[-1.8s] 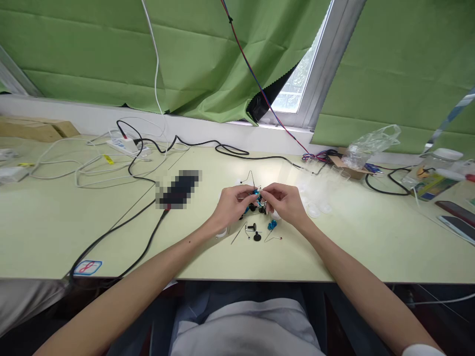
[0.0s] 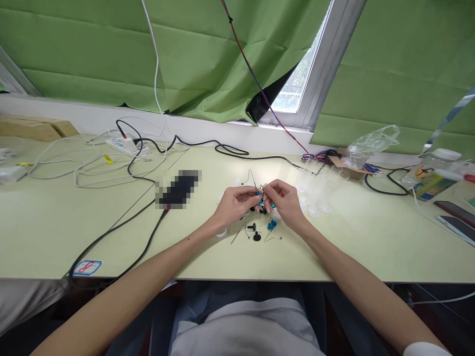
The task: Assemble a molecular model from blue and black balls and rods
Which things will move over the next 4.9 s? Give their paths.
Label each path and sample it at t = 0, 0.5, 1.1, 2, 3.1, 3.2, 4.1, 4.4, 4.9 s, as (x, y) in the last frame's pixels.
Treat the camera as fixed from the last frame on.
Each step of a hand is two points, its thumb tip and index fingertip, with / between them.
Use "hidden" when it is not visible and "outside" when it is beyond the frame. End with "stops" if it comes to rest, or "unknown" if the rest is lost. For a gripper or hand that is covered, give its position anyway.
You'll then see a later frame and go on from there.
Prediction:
left hand: (264, 198)/(265, 196) (266, 199)/(267, 198) (264, 201)/(265, 199) (260, 200)/(265, 198) (256, 194)/(256, 191) (256, 194)/(256, 191) (256, 198)/(260, 198) (256, 199)/(261, 199) (260, 196)/(259, 195)

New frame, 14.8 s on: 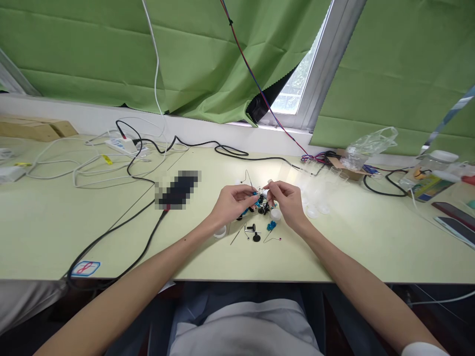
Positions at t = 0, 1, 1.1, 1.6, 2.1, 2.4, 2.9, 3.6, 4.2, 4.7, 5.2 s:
blue model piece with thin rods: (255, 193) (255, 194) (255, 194) (252, 191) (254, 193) (255, 194) (250, 188) (244, 185) (248, 186) stops
left hand: (262, 198)/(260, 196) (261, 198)/(259, 197) (261, 198)/(259, 197) (260, 195)/(259, 193) (261, 198)/(259, 197) (261, 197)/(259, 197) (257, 192)/(253, 192) (251, 186)/(246, 183) (251, 188)/(247, 187) (254, 191)/(251, 189) (255, 191)/(251, 189)
right hand: (270, 182)/(263, 191) (271, 181)/(266, 193) (272, 181)/(266, 193) (269, 182)/(263, 189) (266, 185)/(261, 194) (265, 186)/(261, 194) (274, 182)/(268, 186) (259, 195)/(266, 202) (256, 207)/(264, 216) (257, 211)/(259, 216) (257, 210)/(263, 216)

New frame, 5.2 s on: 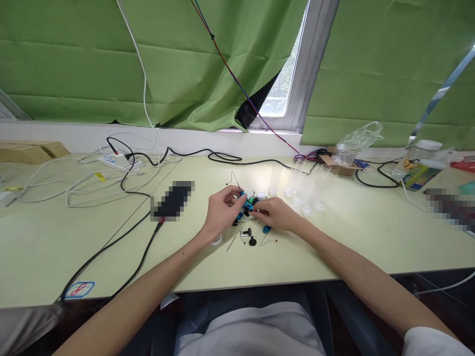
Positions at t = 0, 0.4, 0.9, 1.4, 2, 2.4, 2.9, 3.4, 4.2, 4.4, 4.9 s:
black peg with round head: (247, 232) (247, 232) (247, 232) (248, 224) (252, 202) (254, 200) (254, 201) (254, 200) stops
left hand: (248, 196)/(245, 194) (247, 193)/(246, 193) (250, 198)/(238, 195) (247, 195)/(244, 181) (248, 191)/(248, 194) (249, 193)/(249, 197) (251, 193)/(250, 198) (251, 194)/(250, 197) (252, 195)/(251, 194) stops
right hand: (253, 214)/(259, 219) (248, 224)/(253, 225) (247, 236)/(252, 234) (247, 228)/(250, 226) (252, 208)/(253, 204) (255, 205)/(255, 201) (254, 205)/(253, 201) (255, 204)/(253, 202) (255, 202)/(255, 199) (255, 201)/(256, 199) (255, 197)/(255, 201)

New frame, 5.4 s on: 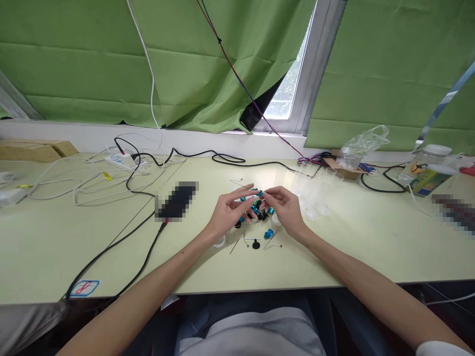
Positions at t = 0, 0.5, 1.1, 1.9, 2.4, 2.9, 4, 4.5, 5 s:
left hand: (257, 201)/(261, 194) (257, 200)/(255, 198) (252, 194)/(253, 199) (251, 194)/(252, 198) stops
right hand: (264, 194)/(266, 195) (263, 196)/(266, 195) (260, 202)/(263, 200) (259, 202)/(261, 196) (260, 200)/(261, 202) (259, 201)/(260, 195) (260, 201)/(260, 198) (262, 195)/(263, 206) (260, 199)/(261, 203)

